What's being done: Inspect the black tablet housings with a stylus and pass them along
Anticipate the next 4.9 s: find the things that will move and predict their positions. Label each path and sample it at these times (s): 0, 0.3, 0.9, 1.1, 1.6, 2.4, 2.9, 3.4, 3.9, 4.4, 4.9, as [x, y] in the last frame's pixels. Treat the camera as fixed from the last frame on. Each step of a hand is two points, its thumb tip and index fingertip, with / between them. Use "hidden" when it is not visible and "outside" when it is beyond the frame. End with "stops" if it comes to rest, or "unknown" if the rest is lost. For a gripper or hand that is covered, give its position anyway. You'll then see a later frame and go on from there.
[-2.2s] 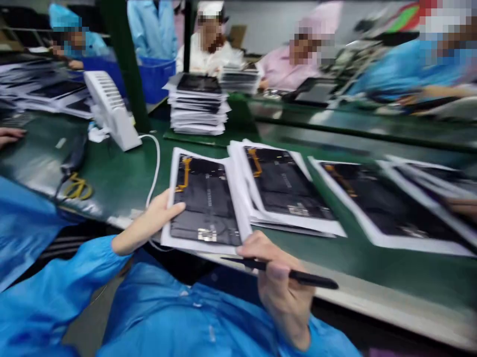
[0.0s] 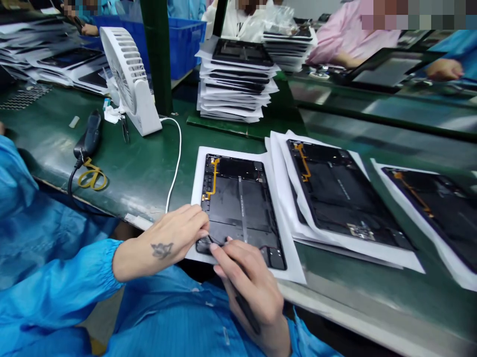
black stylus: [238, 297] [226, 271] [213, 260] [212, 260] [215, 270] [204, 273] [238, 256] hidden hidden hidden hidden
left hand: [206, 229]/[202, 238] [208, 234]/[208, 233] [196, 233]/[204, 232] [198, 233]/[203, 233] [193, 235]/[197, 238] [175, 243]/[191, 232] [185, 248]/[195, 238] [200, 249]/[206, 211] [202, 246]/[205, 216] [203, 245]/[205, 217] [199, 240]/[206, 218]
right hand: [221, 265]/[210, 249] [232, 250]/[214, 235] [218, 239]/[207, 248] [217, 241]/[207, 248] [222, 247]/[206, 234] [214, 253]/[198, 237] [233, 244]/[220, 215] [226, 249]/[198, 233] [219, 246]/[198, 239] [212, 246]/[198, 243] [201, 242]/[205, 252]

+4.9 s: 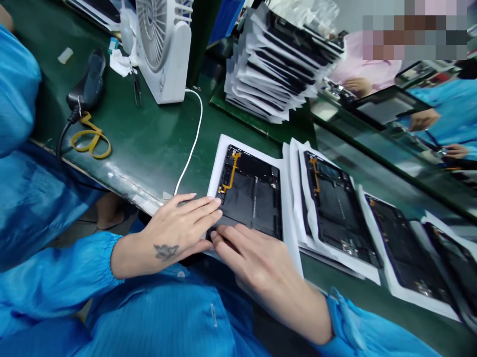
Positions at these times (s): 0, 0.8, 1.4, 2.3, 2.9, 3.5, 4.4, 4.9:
black stylus: hidden [311, 301] [243, 307] [263, 262] [283, 275] [267, 325] [320, 314] hidden
black tablet housing on white sheet: [250, 200] [250, 200] [250, 200] [250, 200] [250, 200] [250, 200] [233, 174] outside
left hand: [215, 237]/[222, 214] [192, 238]/[208, 233] [195, 242]/[212, 237] [206, 250]/[222, 239] [201, 252]/[213, 243] [223, 252]/[233, 243] [276, 150]/[256, 141] outside
right hand: [225, 243]/[218, 250] [343, 304]/[255, 256] [223, 265]/[223, 257] [237, 241]/[226, 243] [250, 250]/[240, 252] [245, 278]/[233, 268] [300, 297]/[276, 282] unknown

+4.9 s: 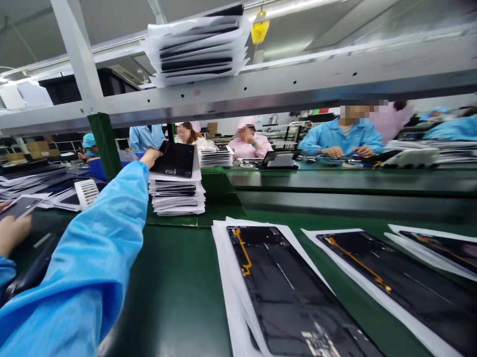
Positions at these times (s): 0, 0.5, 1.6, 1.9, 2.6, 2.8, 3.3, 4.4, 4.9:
black tablet housing on white sheet: [174, 160] [172, 175] stops
black tablet housing on white sheet: [291, 288] [291, 288] [276, 284] [274, 276] [172, 338] [178, 343] [175, 339] stops
left hand: [169, 144]/[165, 144] [210, 236]/[218, 238] [234, 289]/[225, 281] [218, 287]/[216, 295] unknown

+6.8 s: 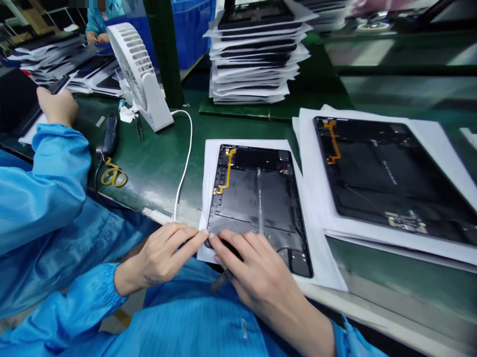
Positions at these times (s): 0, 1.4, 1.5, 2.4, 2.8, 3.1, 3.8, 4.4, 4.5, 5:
black stylus: [221, 281] hidden hidden hidden hidden hidden hidden [303, 345] [266, 326] [271, 310]
left hand: [190, 246]/[206, 233] [220, 250]/[223, 214] [221, 250]/[224, 214] [221, 249]/[224, 215] [219, 249]/[223, 217] [220, 250]/[225, 218] [220, 252]/[224, 218] [205, 246]/[217, 237] stops
right hand: [223, 253]/[211, 236] [242, 246]/[220, 237] [244, 245]/[219, 237] [236, 245]/[216, 239] [223, 248]/[217, 242] [219, 250]/[218, 247] [237, 246]/[217, 238] [274, 322]/[233, 262] [236, 291]/[226, 260] [250, 271]/[236, 261]

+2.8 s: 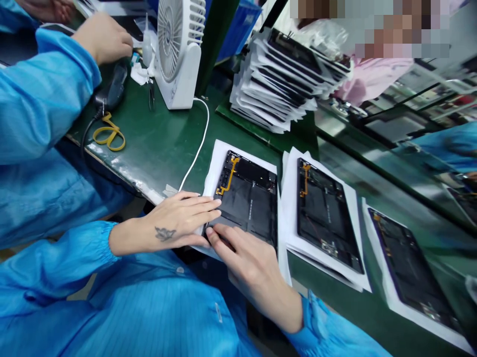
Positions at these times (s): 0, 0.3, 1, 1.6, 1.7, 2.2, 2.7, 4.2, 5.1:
black stylus: hidden hidden hidden [292, 327] [256, 310] [249, 297] [256, 253] [256, 311] [330, 314]
black tablet housing on white sheet: [246, 203] [246, 203] [246, 203] [246, 203] [246, 203] [246, 203] [246, 203] [246, 203] [254, 186]
left hand: [210, 241]/[219, 213] [210, 242]/[221, 214] [208, 243]/[218, 214] [201, 236]/[213, 230] [199, 236]/[212, 232] [198, 235]/[212, 232] [206, 238]/[224, 233] [219, 247]/[228, 240] [270, 155]/[259, 155]
right hand: [219, 241]/[209, 234] [215, 242]/[209, 239] [229, 242]/[211, 231] [275, 309]/[231, 255] [232, 280]/[224, 252] [234, 264]/[228, 254] [234, 237]/[225, 238] [238, 270]/[229, 261] [302, 284]/[290, 276]

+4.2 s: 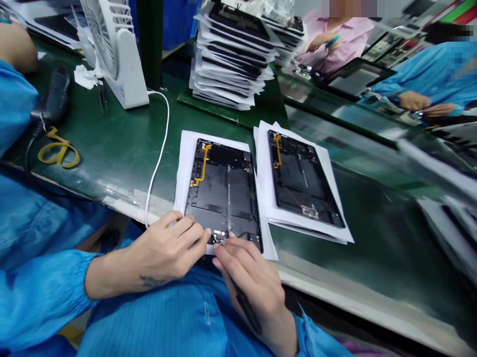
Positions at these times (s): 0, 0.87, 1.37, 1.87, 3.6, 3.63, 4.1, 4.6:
black stylus: [241, 297] [309, 280] [325, 287] [342, 295] [332, 315] [305, 300] [240, 264] [245, 261]
black tablet housing on white sheet: [225, 194] [227, 171] [249, 85] outside [263, 5] stops
black tablet housing on white sheet: [303, 177] [303, 177] [303, 177] [303, 177] [234, 192] stops
left hand: [199, 242]/[208, 232] [229, 136]/[221, 139] unknown
right hand: [221, 260]/[209, 253] [279, 258]/[266, 253] unknown

